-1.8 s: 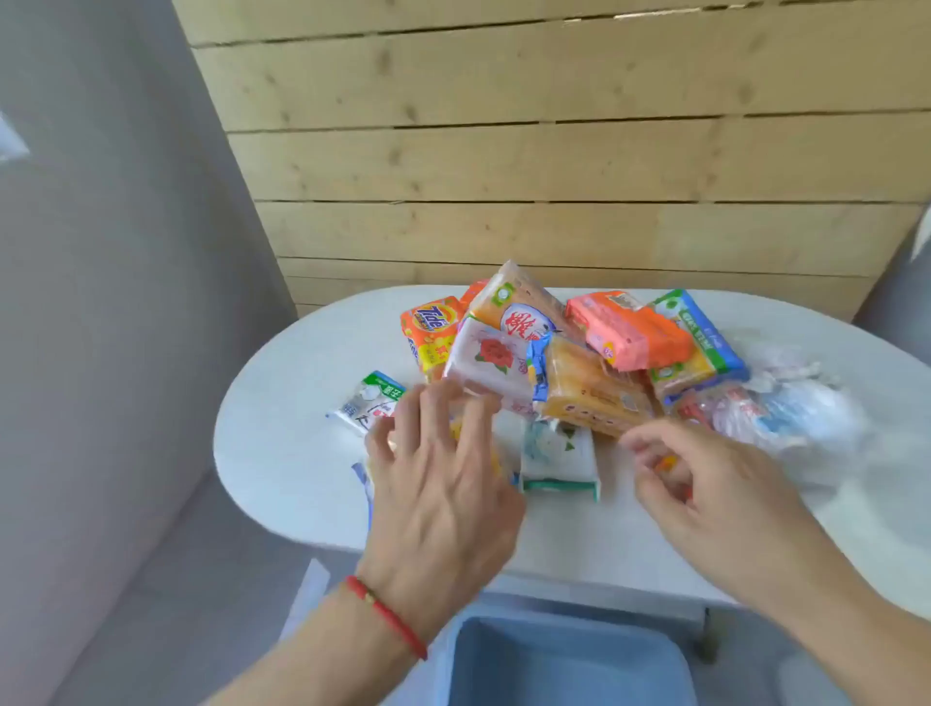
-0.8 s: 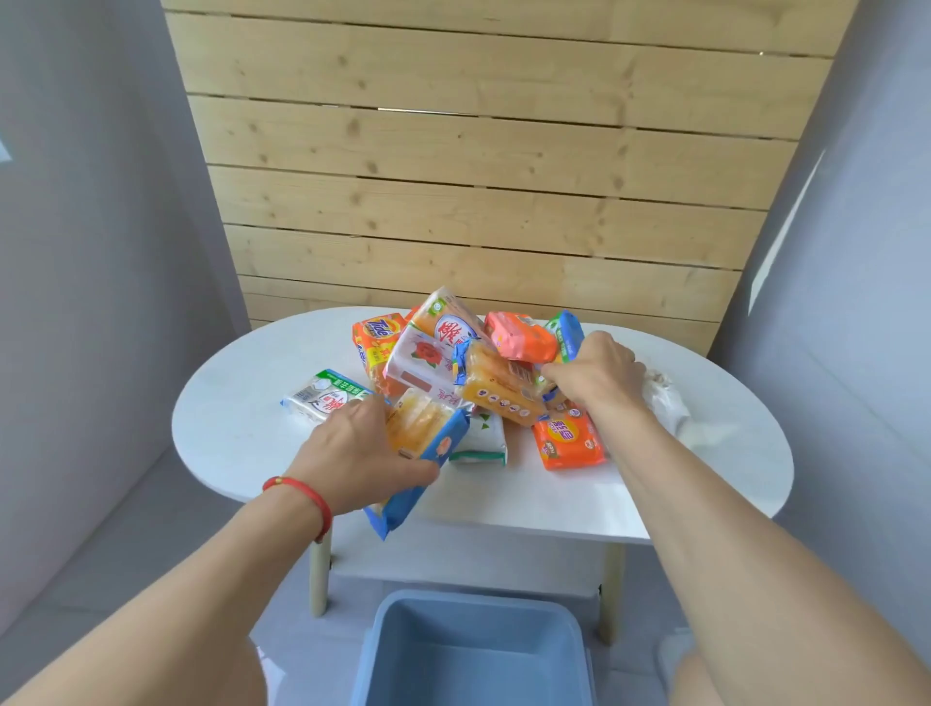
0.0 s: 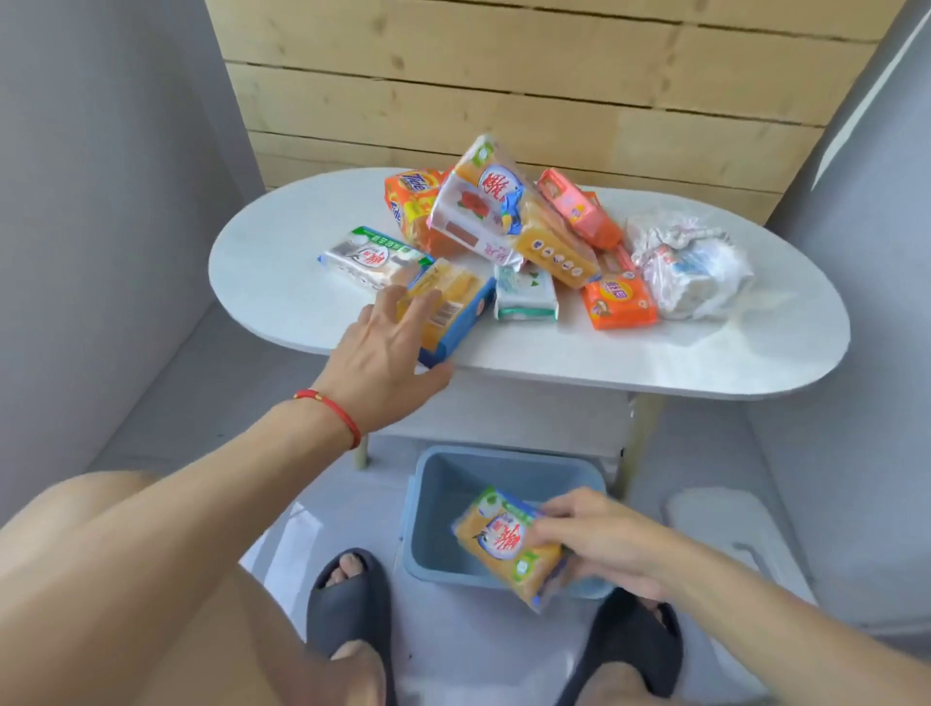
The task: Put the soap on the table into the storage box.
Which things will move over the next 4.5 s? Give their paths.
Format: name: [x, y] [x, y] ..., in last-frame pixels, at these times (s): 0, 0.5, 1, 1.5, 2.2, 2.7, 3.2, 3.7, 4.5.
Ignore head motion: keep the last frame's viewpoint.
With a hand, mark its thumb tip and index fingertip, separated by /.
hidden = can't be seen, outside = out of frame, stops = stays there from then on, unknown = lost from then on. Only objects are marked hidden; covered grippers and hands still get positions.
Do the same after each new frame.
yellow soap bar with green and blue label: [509, 544] [448, 526] [445, 542] stops
yellow soap bar in blue-edged wrapper: [448, 307] [441, 306] [441, 306] [452, 305] [518, 524] [486, 549] stops
orange and pink soap bar: [618, 296] [618, 296] [618, 296] [618, 296] [618, 296] [618, 296] [618, 296] [606, 295] [578, 477]
left hand: [446, 367]/[437, 295] [387, 422]/[406, 354] [403, 369]/[403, 346] [470, 341]/[415, 274] [403, 503]/[392, 513] [411, 503]/[405, 516] [419, 497]/[413, 476] [506, 351]/[520, 326] [554, 444]/[544, 447]
right hand: [526, 545]/[515, 551] [451, 550]/[461, 536] [475, 542]/[467, 548] [493, 432]/[483, 443] [522, 516]/[524, 519] [513, 546]/[507, 541] [492, 493]/[485, 509] [591, 325]/[607, 290] [570, 523]/[575, 456]

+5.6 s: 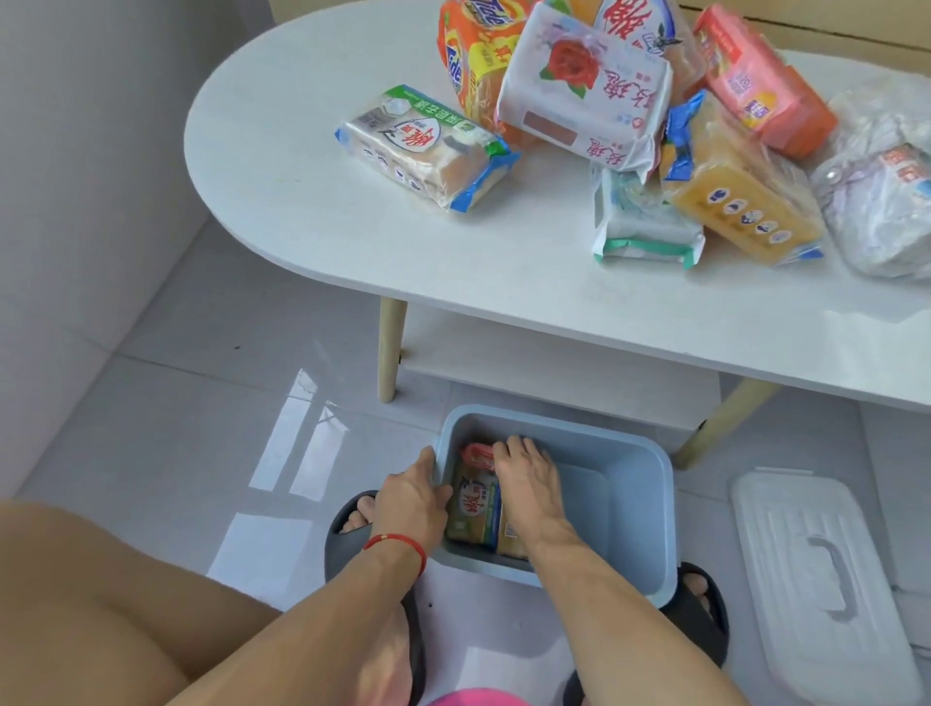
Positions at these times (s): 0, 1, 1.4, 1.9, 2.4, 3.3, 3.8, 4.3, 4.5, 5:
orange and pink soap bar: [483, 457] [521, 469] stops
yellow soap bar in blue-edged wrapper: [742, 185] [742, 185] [742, 185] [764, 163] [864, 205] [583, 528] [571, 536] stops
orange and pink soap bar: [762, 80] [762, 80] [762, 80] [762, 80] [762, 80] [762, 80] [762, 80] [762, 80] [762, 80] [746, 109]
white and pink rose soap bar: [583, 87] [583, 87] [598, 103] [597, 137] [576, 165] [534, 193] stops
left hand: [443, 480]/[432, 456] [516, 417]/[531, 393] [555, 167]/[598, 94] [575, 177]/[587, 84] [607, 182]/[563, 114] [443, 495]/[434, 476] [452, 506]/[432, 467] [482, 462]/[491, 445] [594, 368]/[635, 334] [610, 283]/[633, 213]
right hand: [522, 490]/[503, 454] [532, 457]/[503, 487] [817, 179]/[768, 165] [750, 67]/[736, 40] [757, 256]/[786, 94] [564, 507]/[599, 470] [567, 538]/[587, 488] [576, 476]/[567, 461] [693, 337]/[673, 328] [716, 187]/[804, 84]

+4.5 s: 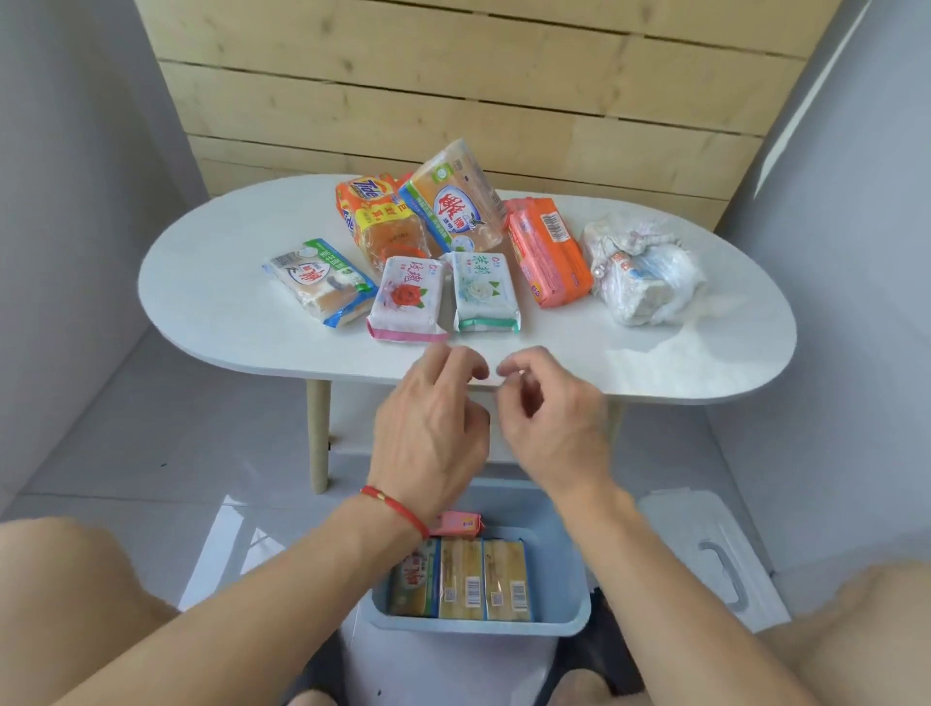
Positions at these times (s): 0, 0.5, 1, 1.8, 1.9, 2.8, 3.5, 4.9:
orange and pink soap bar: [547, 250] [533, 237] [579, 440] [492, 521] [490, 520] [508, 531] stops
white soap bar in green and blue wrapper: [321, 281] [321, 281] [321, 281] [321, 281] [321, 281] [321, 281] [321, 281] [395, 420]
white and green jasmine soap bar: [483, 291] [483, 291] [483, 291] [483, 291] [483, 291] [483, 291] [483, 291] [507, 370]
left hand: [458, 403]/[478, 376] [465, 348]/[474, 303] [459, 453]/[468, 439] [424, 574]/[404, 541] [422, 579]/[404, 550] [407, 594]/[399, 590] [344, 304]/[367, 279] [403, 420]/[437, 420]
right hand: [512, 372]/[503, 369] [532, 282]/[563, 221] [589, 444]/[562, 440] [532, 543]/[514, 514] [527, 540]/[509, 513] [513, 586]/[497, 593] [477, 313]/[451, 312] [516, 392]/[490, 404]

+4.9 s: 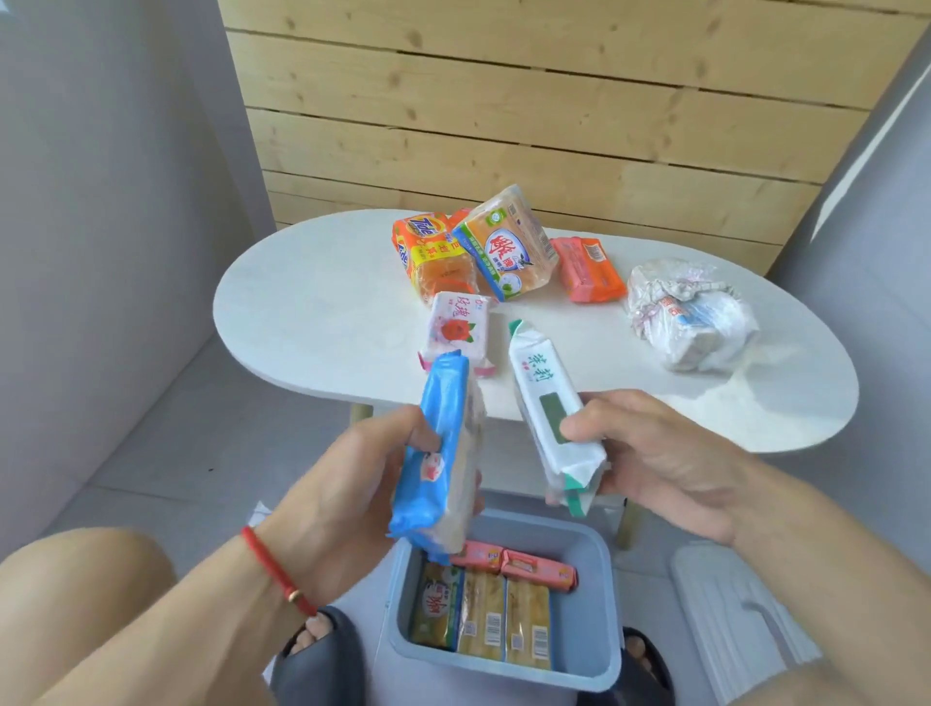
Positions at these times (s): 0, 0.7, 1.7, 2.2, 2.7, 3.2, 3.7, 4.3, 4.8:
white soap bar in green and blue wrapper: [441, 454] [467, 573] hidden hidden [438, 611] stops
white and green jasmine soap bar: [554, 415] [486, 553] [442, 605] [439, 589] [498, 615] [482, 619] stops
white and pink rose soap bar: [458, 330] [458, 330] [458, 330] [458, 330] [458, 330] [458, 330] [464, 336] [556, 484] [538, 623]
left hand: [451, 457]/[481, 458] [394, 552]/[387, 542] [399, 601]/[388, 577] [398, 605]/[388, 581] [401, 601]/[392, 577] [406, 585]/[399, 567] [469, 350]/[461, 333] [596, 544]/[562, 460] [411, 588]/[420, 532]
right hand: [563, 438]/[535, 447] [461, 593]/[503, 547] [433, 594]/[444, 597] [424, 623]/[458, 588] [523, 634]/[517, 624] [502, 606]/[509, 618] [559, 406]/[545, 407] [555, 501]/[551, 502] [553, 624]/[556, 611]

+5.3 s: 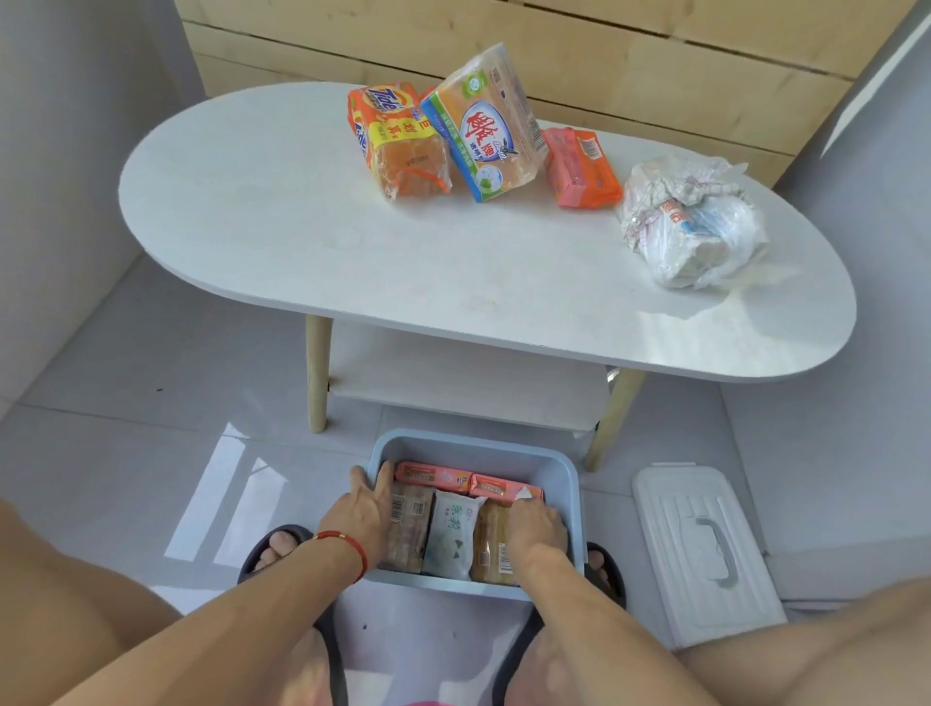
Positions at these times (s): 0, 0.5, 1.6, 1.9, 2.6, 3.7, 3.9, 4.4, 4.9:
orange and pink soap bar: [580, 167] [580, 167] [566, 181] [561, 275] [508, 544] [508, 527] stops
orange Tide soap multipack: [399, 140] [399, 140] [399, 140] [399, 140] [399, 140] [399, 140] [399, 140] [382, 121] [396, 231]
large tan soap multipack with blue stripe: [484, 124] [484, 124] [484, 124] [484, 124] [484, 124] [484, 124] [484, 124] [490, 137] [539, 236]
left hand: [369, 528]/[385, 455] [367, 528]/[386, 464] [483, 265]/[486, 222] [498, 287]/[511, 257] [377, 515]/[392, 498] [424, 355]/[457, 361] [381, 195]/[403, 185] [435, 143]/[410, 123] [429, 231]/[383, 148]
right hand: [534, 520]/[527, 513] [530, 572]/[526, 556] [547, 210]/[568, 194] [544, 277]/[598, 243] [486, 523]/[528, 480] [461, 455]/[460, 458] [492, 245]/[475, 238] [476, 178]/[528, 152] [522, 250]/[545, 238]

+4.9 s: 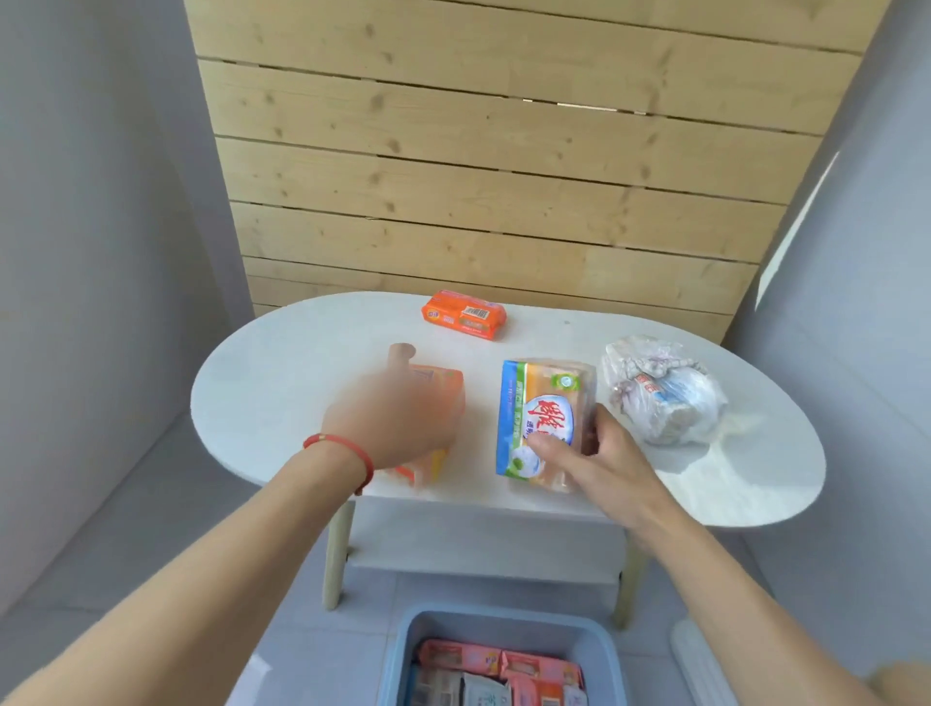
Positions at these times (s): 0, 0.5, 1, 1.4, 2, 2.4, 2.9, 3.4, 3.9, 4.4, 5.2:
orange Tide soap multipack: [425, 422] outside [449, 705] outside outside outside outside stops
large tan soap multipack with blue stripe: [544, 422] [598, 680] [532, 704] outside outside outside outside stops
bright orange soap bar: [464, 314] [464, 314] [464, 314] [464, 314] [464, 314] [464, 314] [464, 314] [455, 313] [481, 421] [539, 677] [466, 644]
left hand: [454, 424]/[412, 359] outside/[467, 583] outside/[443, 655] [455, 692]/[437, 672] outside/[463, 637] outside/[453, 664] [450, 481]/[475, 479] [424, 403]/[417, 385] [452, 447]/[460, 376] [530, 697]/[536, 624] [424, 662]/[448, 620]
right hand: [532, 437]/[548, 419] [595, 690]/[599, 680] [508, 705]/[551, 691] outside/[514, 705] outside/[501, 644] outside/[495, 647] [488, 493]/[480, 496] [454, 333]/[468, 302] [487, 439]/[487, 428] outside/[528, 642] [496, 672]/[475, 617]

